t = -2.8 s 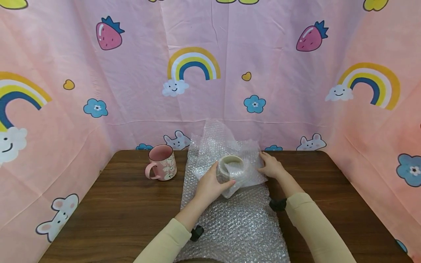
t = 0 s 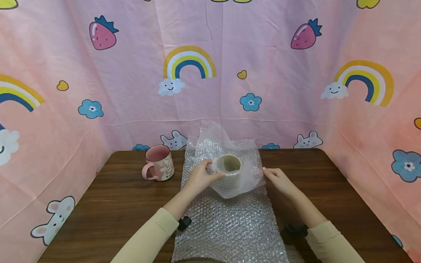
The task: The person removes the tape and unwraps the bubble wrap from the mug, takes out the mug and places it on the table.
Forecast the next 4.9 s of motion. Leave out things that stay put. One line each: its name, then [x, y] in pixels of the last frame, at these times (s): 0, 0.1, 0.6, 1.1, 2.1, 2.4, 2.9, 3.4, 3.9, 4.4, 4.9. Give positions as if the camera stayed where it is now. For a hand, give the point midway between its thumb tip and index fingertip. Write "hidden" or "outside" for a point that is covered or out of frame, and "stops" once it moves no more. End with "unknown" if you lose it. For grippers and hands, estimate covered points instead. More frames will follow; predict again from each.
clear bubble wrap sheet: [230, 167] [230, 166] [231, 169] [230, 177] [228, 188] [227, 189] stops
left hand: [212, 168] [211, 167] [207, 169] [201, 176] [195, 192] [194, 199] [194, 207] [193, 210] unknown
right hand: [254, 171] [254, 172] [255, 178] [249, 190] [250, 204] [250, 208] [251, 213] [252, 214] unknown

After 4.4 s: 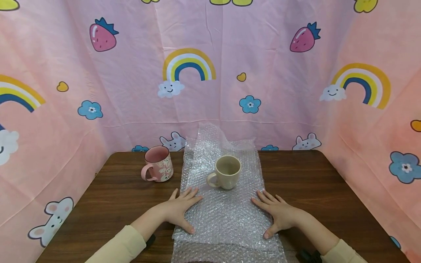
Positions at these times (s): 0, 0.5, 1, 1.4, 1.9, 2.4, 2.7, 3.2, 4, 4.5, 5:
cream ceramic mug: [228, 172] [228, 172] [228, 172] [228, 172] [227, 173] [227, 172] [228, 172] [227, 172] [223, 173] [217, 174] [208, 175]
left hand: [192, 212] [193, 204] [196, 182] [198, 174] [204, 176] [204, 177] [205, 178] [206, 179] [202, 179] [194, 179] [185, 182]

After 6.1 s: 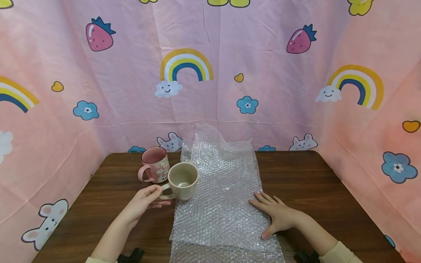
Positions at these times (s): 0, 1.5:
cream ceramic mug: [183, 181] [161, 187]
left hand: [158, 191] [138, 199]

